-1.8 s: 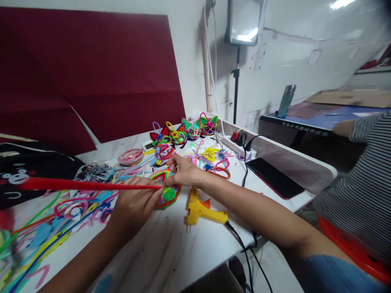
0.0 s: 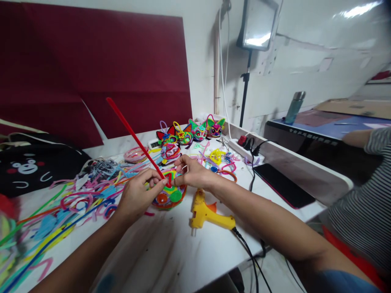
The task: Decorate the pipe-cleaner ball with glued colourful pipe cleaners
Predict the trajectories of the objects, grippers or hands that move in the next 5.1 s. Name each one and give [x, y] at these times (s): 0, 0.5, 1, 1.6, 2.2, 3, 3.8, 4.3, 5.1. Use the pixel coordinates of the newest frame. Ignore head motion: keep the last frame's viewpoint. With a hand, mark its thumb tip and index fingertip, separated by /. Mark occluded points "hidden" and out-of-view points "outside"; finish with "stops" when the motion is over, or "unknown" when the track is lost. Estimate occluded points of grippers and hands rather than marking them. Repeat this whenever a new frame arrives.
long red pipe cleaner: [137, 140] [134, 141] [137, 141] [129, 156] [121, 161] [124, 165] stops
left hand: [166, 180]/[161, 184] [166, 180]/[160, 185] [166, 180]/[160, 184] [162, 176]/[155, 174] [160, 180]/[151, 178] [156, 182]/[150, 182] [160, 182]/[151, 181] stops

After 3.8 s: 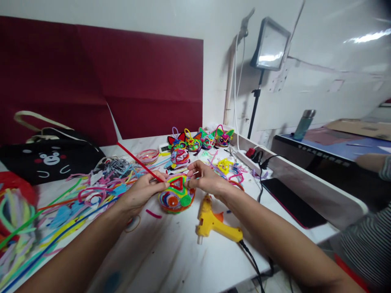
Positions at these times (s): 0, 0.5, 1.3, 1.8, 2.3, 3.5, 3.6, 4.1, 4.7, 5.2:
long red pipe cleaner: [143, 164] [143, 164] [144, 165] [144, 165] [143, 167] [148, 175] [148, 175] [133, 171] [149, 180] [149, 181]
left hand: [173, 184]/[164, 183] [172, 185]/[164, 183] [175, 185]/[166, 183] [175, 187]/[167, 184] [175, 184]/[168, 182] [164, 179]/[152, 179] [161, 177]/[148, 177] [170, 199]/[182, 189] [172, 201]/[185, 189] [173, 200]/[183, 190]

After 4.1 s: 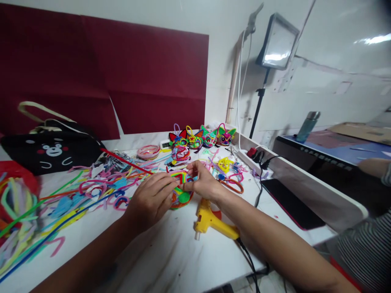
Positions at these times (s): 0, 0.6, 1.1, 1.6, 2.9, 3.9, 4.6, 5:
long red pipe cleaner: [133, 165] [149, 175] stops
yellow hot glue gun: [209, 220] [209, 220] [209, 220] [206, 216] [207, 213] [201, 208] stops
right hand: [182, 188]/[187, 170] [184, 189]/[187, 170] [185, 184]/[187, 169] [213, 227]/[213, 215] [221, 229]/[208, 219] [207, 222]/[201, 215] [206, 223]/[205, 216] [210, 219]/[206, 217]

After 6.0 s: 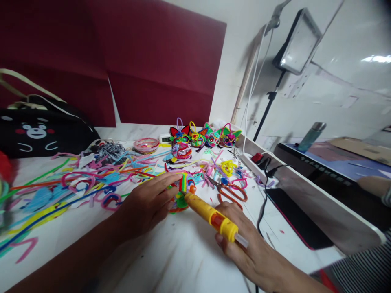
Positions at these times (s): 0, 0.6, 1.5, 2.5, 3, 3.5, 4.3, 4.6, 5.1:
yellow hot glue gun: [212, 217] [220, 207] [215, 181] [212, 180] [212, 183] [226, 206] [206, 244] stops
right hand: [219, 233]/[214, 231] [223, 226]/[226, 232] [218, 204]/[213, 201] [216, 201]/[212, 198] [215, 202]/[213, 203] [232, 226]/[223, 216] [198, 192]/[183, 179] [193, 188]/[180, 175] [191, 187]/[180, 176]

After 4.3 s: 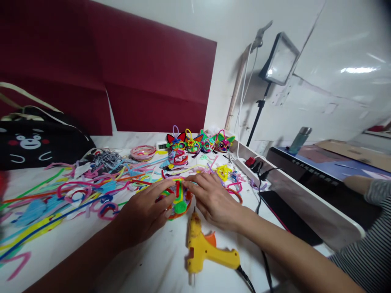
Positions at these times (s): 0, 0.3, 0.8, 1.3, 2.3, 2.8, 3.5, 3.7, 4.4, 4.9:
right hand: [195, 197]/[180, 185] [190, 193]/[177, 181] [188, 192]/[177, 182] [187, 193]/[178, 185] [187, 193]/[176, 184] [187, 194]/[176, 184] [187, 192]/[176, 183] [188, 192]/[177, 183] [191, 192]/[178, 184] [192, 192]/[177, 184]

